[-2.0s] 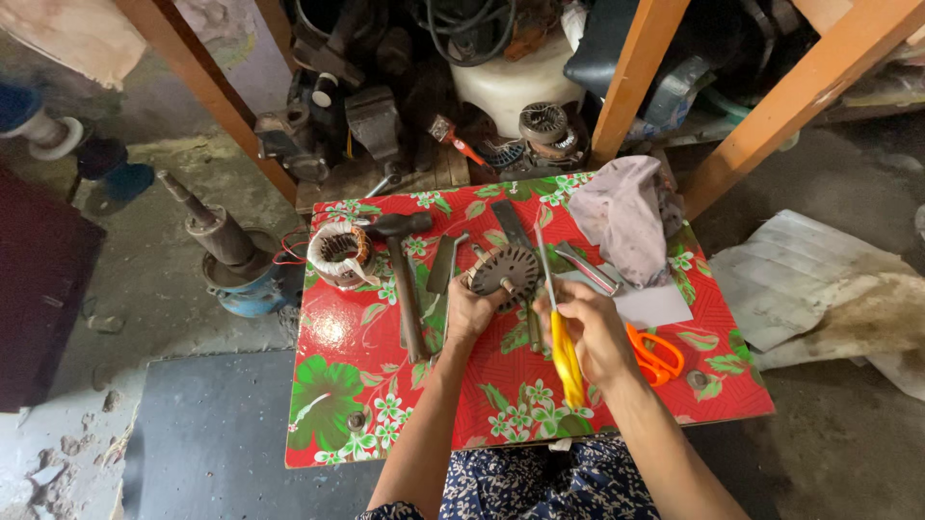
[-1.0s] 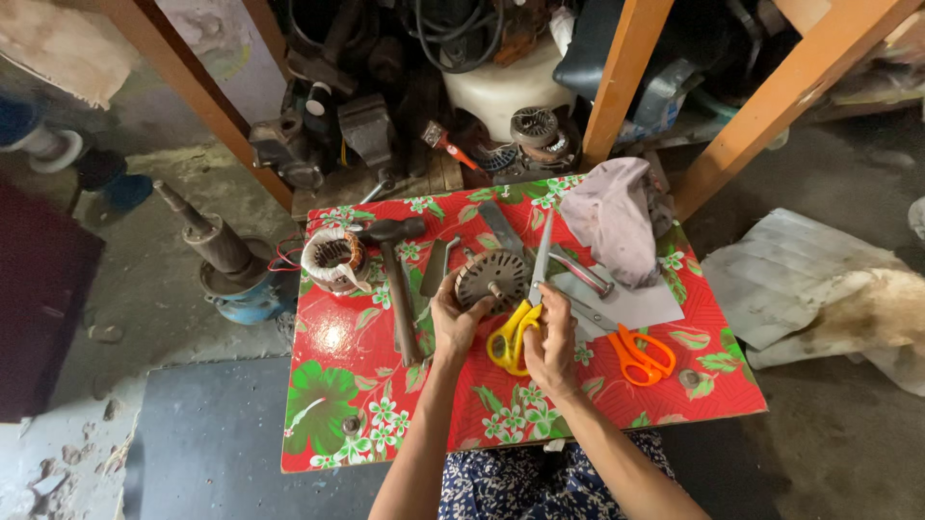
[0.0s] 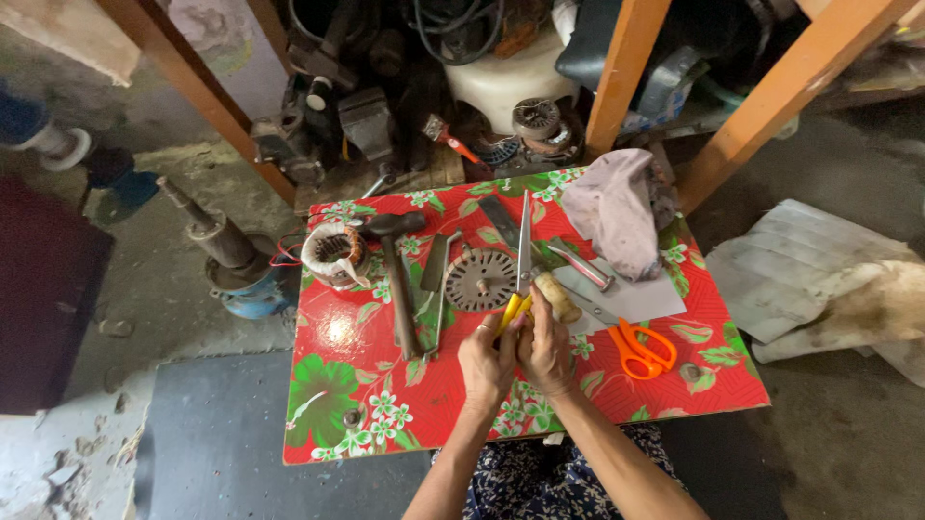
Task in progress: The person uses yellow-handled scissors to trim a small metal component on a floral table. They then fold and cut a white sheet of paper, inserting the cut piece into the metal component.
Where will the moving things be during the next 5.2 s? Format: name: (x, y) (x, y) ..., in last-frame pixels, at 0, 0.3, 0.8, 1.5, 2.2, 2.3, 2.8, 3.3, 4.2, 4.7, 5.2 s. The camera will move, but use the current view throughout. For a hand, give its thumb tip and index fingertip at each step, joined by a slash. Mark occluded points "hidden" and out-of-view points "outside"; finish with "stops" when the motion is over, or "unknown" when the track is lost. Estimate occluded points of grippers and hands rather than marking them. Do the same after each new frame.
yellow-handled scissors: (517, 296) (513, 297) (523, 291) (534, 295) (540, 312) (539, 312) (531, 315) (516, 306) (514, 273) (535, 297) (531, 309)
left hand: (518, 319)/(510, 316) (500, 320)/(490, 321) (507, 321)/(500, 315) (492, 270)/(474, 258) (491, 273)/(486, 261) (489, 274)/(484, 260) (490, 273)/(486, 261) (490, 273)/(486, 267) (497, 270)/(493, 268) (500, 271)/(495, 257) (500, 270)/(495, 256)
right hand: (530, 318)/(536, 283) (529, 321)/(529, 288) (515, 298)/(538, 253) (513, 295)/(508, 284) (524, 309)/(522, 297) (523, 308)/(522, 297) (516, 310)/(518, 298) (501, 299)/(511, 297) (486, 274)/(496, 287) (513, 293)/(524, 310) (510, 301)/(526, 315)

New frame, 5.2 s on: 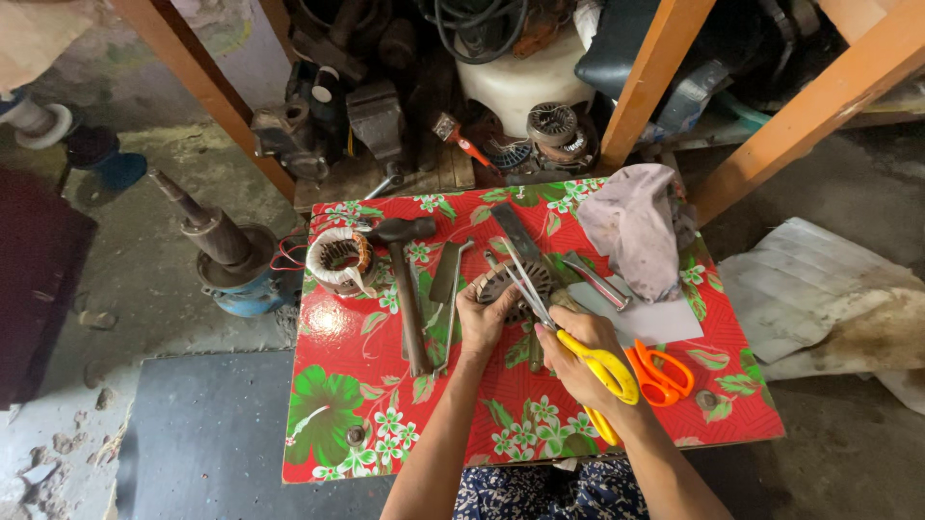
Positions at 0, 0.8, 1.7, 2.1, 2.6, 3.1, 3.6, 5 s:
yellow-handled scissors: (561, 337) (548, 333) (544, 308) (529, 250) (497, 198) (515, 194) (533, 193) (538, 196)
round slotted metal stator with shaft: (512, 287) (512, 289) (510, 284) (504, 286) (512, 287) (512, 289) (513, 288) (523, 304)
left hand: (519, 286)/(513, 271) (520, 286)/(513, 269) (519, 284)/(512, 268) (520, 284)/(513, 267) (520, 283)/(514, 268) (522, 284)/(517, 268) (521, 289)/(520, 276) (530, 304)/(526, 284)
right hand: (538, 327)/(555, 342) (528, 323)/(548, 337) (521, 302)/(526, 308) (514, 254)/(529, 275) (490, 204)/(508, 228) (503, 197)/(518, 211) (522, 192)/(531, 210) (529, 196)/(536, 205)

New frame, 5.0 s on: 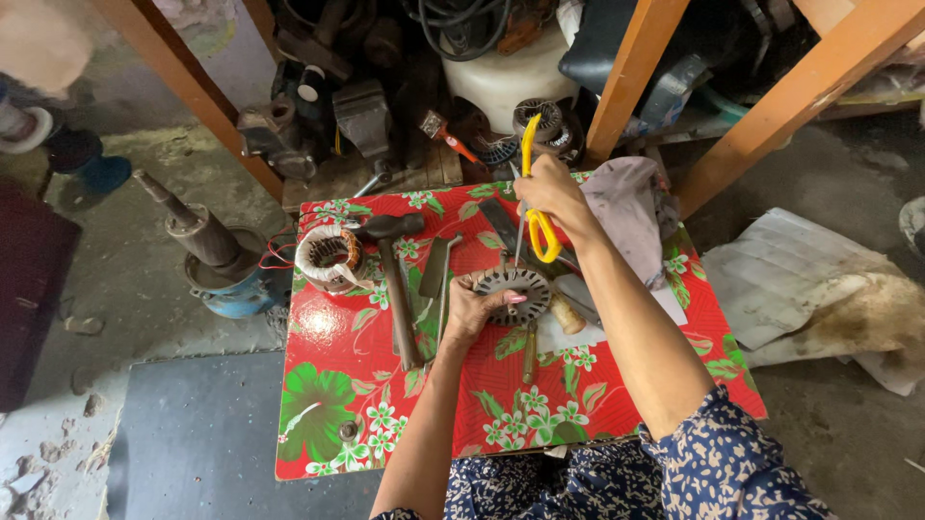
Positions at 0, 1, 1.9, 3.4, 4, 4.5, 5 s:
yellow-handled scissors: (526, 188) (521, 198) (519, 204) (508, 200) (514, 189) (611, 195) (573, 278)
right hand: (517, 187)/(525, 197) (533, 199)/(516, 206) (507, 199)/(510, 211) (498, 196)/(501, 205) (502, 185)/(507, 193) (604, 172)/(605, 174) (559, 282)/(558, 256)

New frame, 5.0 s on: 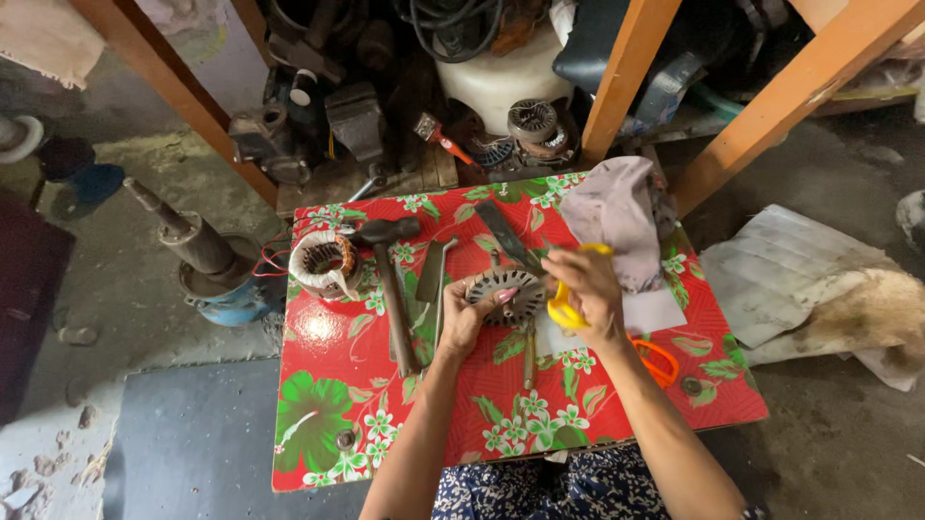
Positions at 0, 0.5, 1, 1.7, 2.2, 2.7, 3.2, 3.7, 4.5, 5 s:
yellow-handled scissors: (567, 285) (555, 309) (555, 312) (553, 313) (554, 312) (553, 311) (557, 308) (601, 319) (563, 323) (545, 244)
round slotted metal stator with shaft: (506, 296) (499, 279) (498, 285) (498, 289) (500, 288) (500, 285) (500, 279) (497, 275) stops
left hand: (509, 294)/(509, 283) (506, 290)/(503, 274) (503, 296)/(501, 281) (505, 299)/(501, 286) (504, 298)/(501, 288) (504, 295)/(500, 282) (508, 290)/(501, 262) (501, 289)/(499, 272) stops
right hand: (553, 289)/(551, 263) (550, 317)/(536, 307) (555, 322)/(539, 310) (554, 319)/(539, 310) (555, 318)/(540, 310) (555, 318)/(540, 309) (558, 322)/(549, 296) (578, 298)/(577, 274) (526, 305)/(522, 296) (513, 244)/(517, 258)

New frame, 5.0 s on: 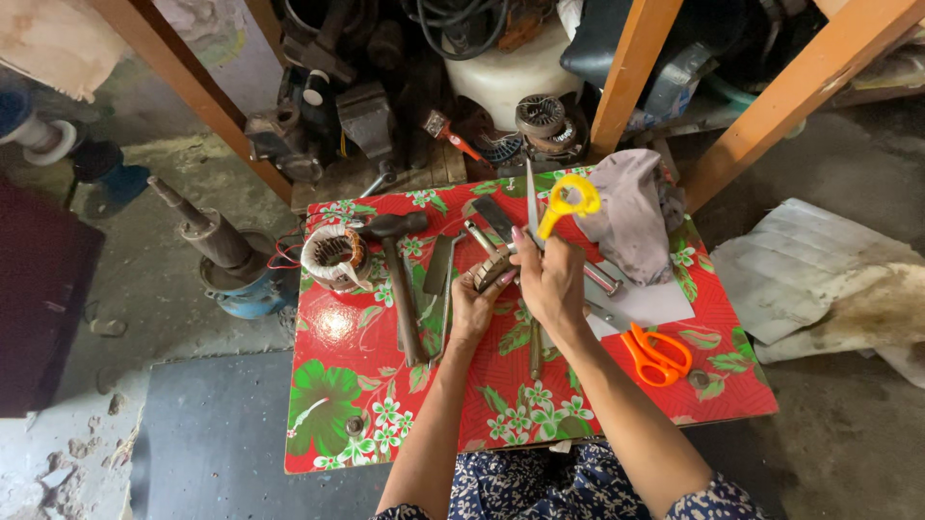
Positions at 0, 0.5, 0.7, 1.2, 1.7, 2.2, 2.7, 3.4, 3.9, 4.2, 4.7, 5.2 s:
yellow-handled scissors: (546, 231) (583, 205) (589, 214) (559, 250) (564, 260) stops
white sheet of paper: (630, 303) (630, 303) (630, 303) (630, 303) (630, 303) (630, 303) (630, 303) (630, 303) (630, 303) (630, 303) (630, 303) (607, 307)
left hand: (509, 276)/(507, 262) (507, 274)/(496, 260) (501, 269)/(487, 260) (455, 266)/(450, 253) (456, 277)/(456, 259) (500, 306)/(453, 288) (502, 304)/(448, 288) (505, 303)/(449, 291) (509, 309)/(503, 306) (526, 316)/(521, 316) stops
right hand: (515, 231)/(520, 245) (568, 205)/(569, 203) (577, 215)/(591, 214) (563, 250)/(566, 245) (545, 305)/(544, 286) (545, 302)/(541, 284) (547, 302)/(544, 286) (544, 307)/(540, 292) (542, 307)/(538, 304) (535, 314)/(536, 307) (577, 296)/(582, 285) (619, 300)/(679, 284)

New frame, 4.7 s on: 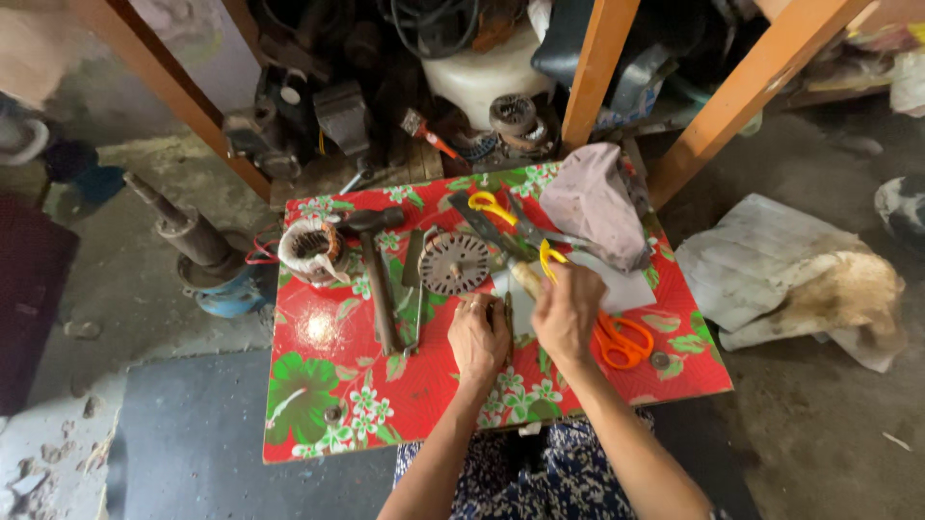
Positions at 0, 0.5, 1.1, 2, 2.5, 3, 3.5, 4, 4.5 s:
white sheet of paper: (610, 289) (574, 291) (575, 287) (600, 287) (661, 251) (542, 262) (518, 267) (545, 286) (544, 269)
orange-handled scissors: (613, 332) (613, 332) (613, 332) (535, 362) stops
left hand: (498, 301)/(494, 302) (501, 299)/(496, 302) (516, 307)/(498, 306) (513, 304)/(500, 304) (491, 292)/(489, 302) (509, 324)/(492, 274) (505, 298)/(501, 289) (495, 297)/(506, 301) (501, 306)/(499, 305)
right hand: (546, 279)/(551, 268) (589, 285)/(644, 268) (588, 289)/(636, 269) (633, 258)/(665, 232) (662, 240)/(702, 206) (579, 245)/(580, 193) (593, 210)/(561, 197) (541, 312)/(541, 300) (522, 330)/(526, 313)

